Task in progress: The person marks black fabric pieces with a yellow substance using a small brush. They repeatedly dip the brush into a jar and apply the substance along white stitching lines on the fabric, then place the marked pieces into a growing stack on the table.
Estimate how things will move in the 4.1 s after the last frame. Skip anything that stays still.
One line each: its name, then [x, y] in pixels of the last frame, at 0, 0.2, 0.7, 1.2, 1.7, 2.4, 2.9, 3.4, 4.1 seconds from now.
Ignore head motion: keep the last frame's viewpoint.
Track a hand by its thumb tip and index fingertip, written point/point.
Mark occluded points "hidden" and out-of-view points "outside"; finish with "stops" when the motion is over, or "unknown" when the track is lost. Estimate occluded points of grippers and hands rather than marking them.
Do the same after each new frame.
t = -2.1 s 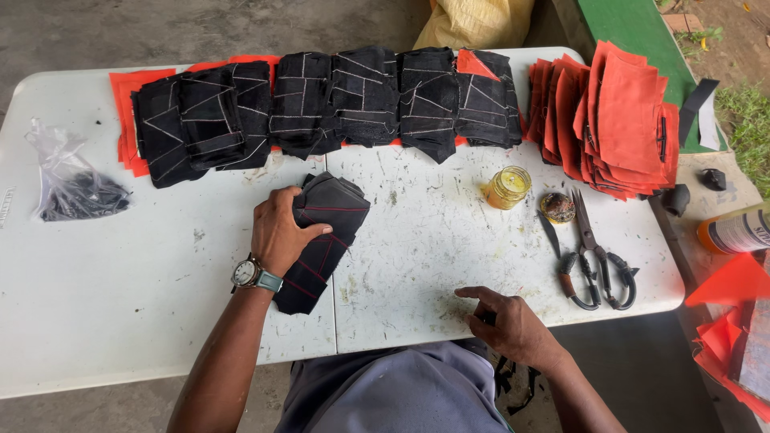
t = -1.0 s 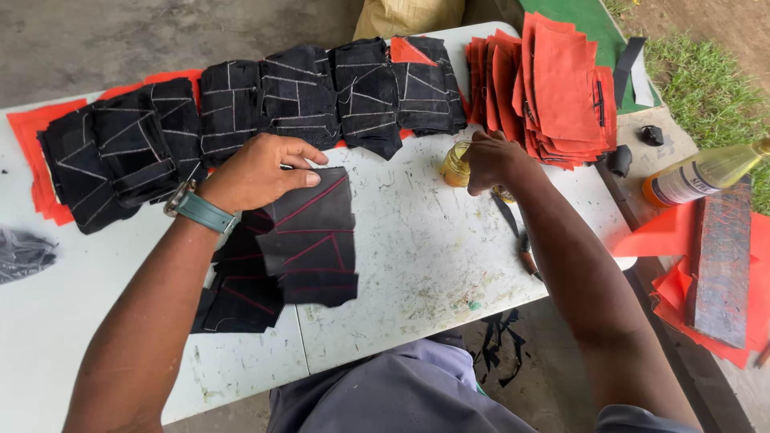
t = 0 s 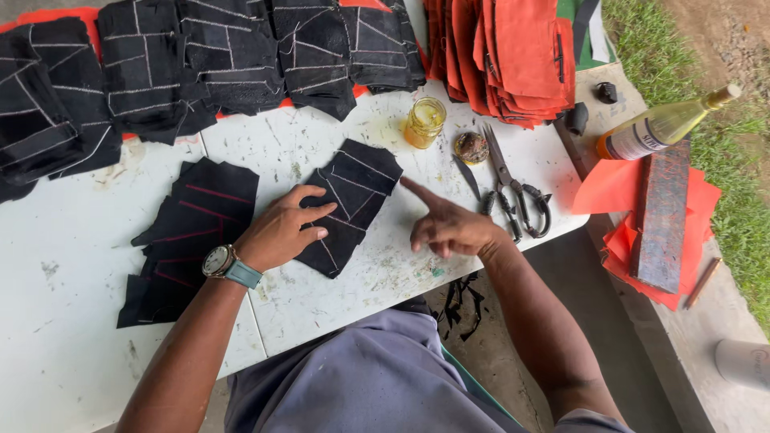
right hand: [423, 240]/[406, 182] [423, 214]/[407, 162] [389, 306]/[352, 250] [418, 203]/[401, 162] [400, 250]/[377, 184] [385, 276]/[345, 253] [443, 140]/[436, 119] [443, 151]/[421, 119] [414, 228]/[388, 173]

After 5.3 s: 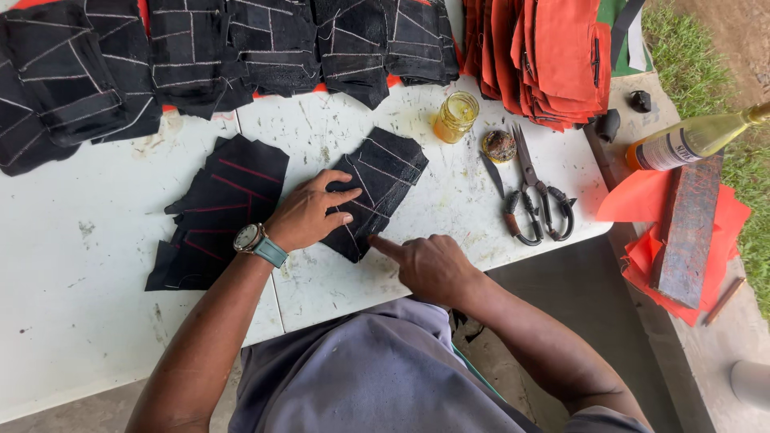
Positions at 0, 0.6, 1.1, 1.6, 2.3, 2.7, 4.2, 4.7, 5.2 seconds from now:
black stitched fabric piece: [371, 192] [372, 192] [374, 196] [366, 181] [366, 174] [364, 171] [374, 202] [376, 192] [375, 184]
left hand: [349, 221]/[359, 195] [350, 218]/[360, 192] [352, 219]/[361, 192] [362, 225]/[361, 193] [374, 214]/[375, 186] [371, 210]/[376, 180] [375, 210]/[381, 190] [361, 212]/[373, 179] [358, 213]/[369, 173]
right hand: [403, 271]/[368, 245] [445, 188]/[425, 149] [423, 227]/[396, 196] [471, 127]/[477, 104] [493, 147]/[473, 115] [476, 250]/[442, 182] [480, 149]/[458, 117] [512, 157]/[489, 130] [447, 218]/[423, 158]

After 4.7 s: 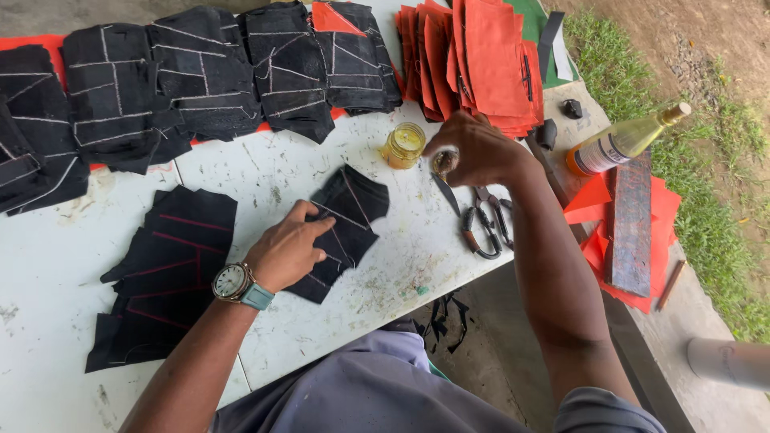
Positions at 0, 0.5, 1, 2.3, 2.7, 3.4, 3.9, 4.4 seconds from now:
right hand: [460, 182]/[435, 158] [406, 250]/[376, 191] [397, 298]/[347, 235] [374, 288]/[339, 260] [378, 257]/[338, 236] [408, 210]/[385, 188] [386, 253]/[355, 222] [373, 294]/[330, 268]

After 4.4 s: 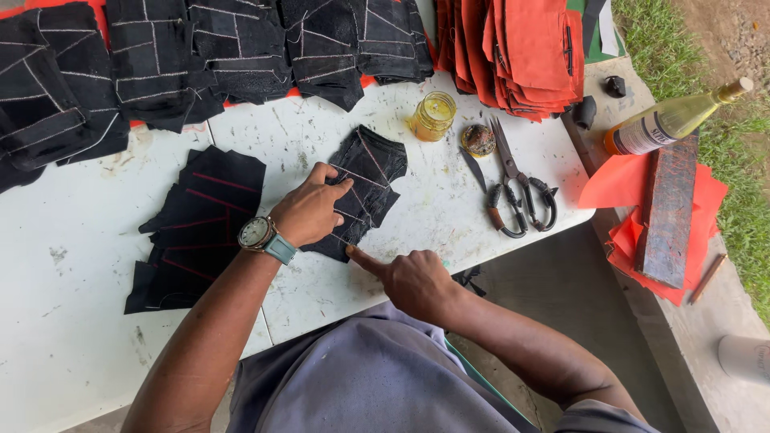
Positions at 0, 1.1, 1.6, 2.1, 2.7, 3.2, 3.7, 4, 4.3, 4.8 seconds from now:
black stitched fabric piece: [354, 192] [340, 197] [339, 187] [339, 183] [342, 184] [353, 174] [359, 181] [363, 171] [355, 135] outside
left hand: [340, 221]/[348, 179] [352, 213]/[328, 215] [355, 209]/[327, 190] [355, 210]/[329, 197] [355, 211]/[330, 194] [346, 188]/[317, 146] [327, 142]/[299, 127] [359, 196]/[321, 157] [339, 171]/[313, 115] outside
right hand: [395, 262]/[354, 233] [468, 138]/[460, 110] [467, 145]/[452, 116] [424, 263]/[407, 189] [407, 290]/[382, 222] [415, 280]/[392, 221] [416, 285]/[393, 229] [414, 280]/[392, 227] [423, 253]/[415, 220] [422, 252]/[416, 222]

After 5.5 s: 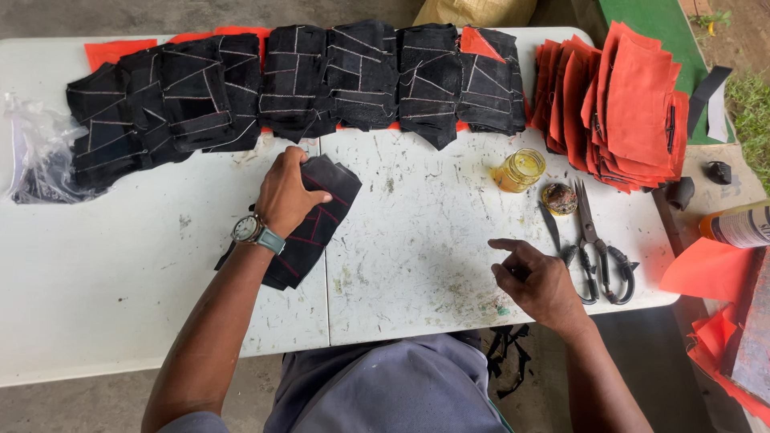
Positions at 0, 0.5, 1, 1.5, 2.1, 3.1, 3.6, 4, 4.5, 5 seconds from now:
black stitched fabric piece: [307, 221] [300, 235] [325, 210] [428, 169] [422, 222] stops
left hand: [328, 197]/[302, 160] [311, 190]/[321, 169] [321, 167]/[319, 151] [399, 180]/[394, 164] [397, 247]/[410, 213] [389, 263]/[412, 214] [388, 261]/[411, 211] [386, 264]/[418, 216] stops
right hand: [494, 271]/[493, 248] [550, 224]/[563, 192] [532, 206]/[519, 179] [547, 194]/[536, 158] [498, 274]/[482, 212] [466, 277]/[451, 229] [467, 277]/[455, 212] [458, 293]/[431, 236] [436, 294]/[398, 267] [481, 269]/[451, 228]

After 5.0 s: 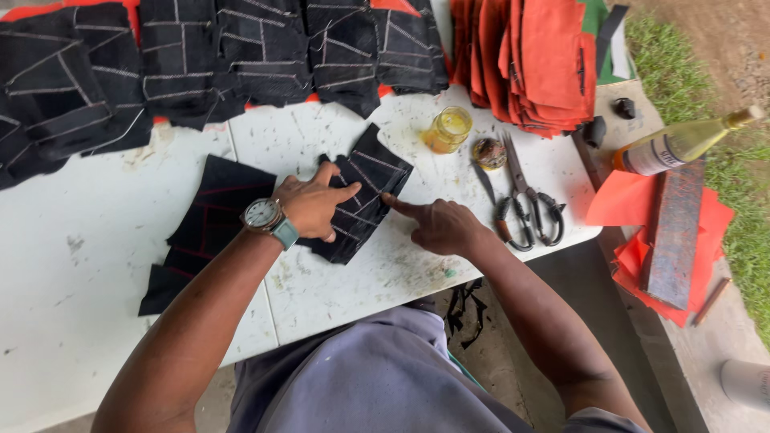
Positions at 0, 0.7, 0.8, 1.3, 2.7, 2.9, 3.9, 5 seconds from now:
left hand: [327, 242]/[354, 188] [360, 209]/[333, 202] [354, 203]/[337, 192] [363, 225]/[384, 195] [372, 229]/[385, 194] [373, 231]/[387, 195] [372, 229]/[392, 189] [375, 229]/[393, 188]
right hand: [424, 235]/[389, 196] [458, 153]/[449, 127] [457, 156]/[447, 136] [483, 200]/[462, 145] [429, 255]/[401, 229] [463, 159]/[462, 129] [421, 291]/[396, 211] [433, 266]/[404, 237]

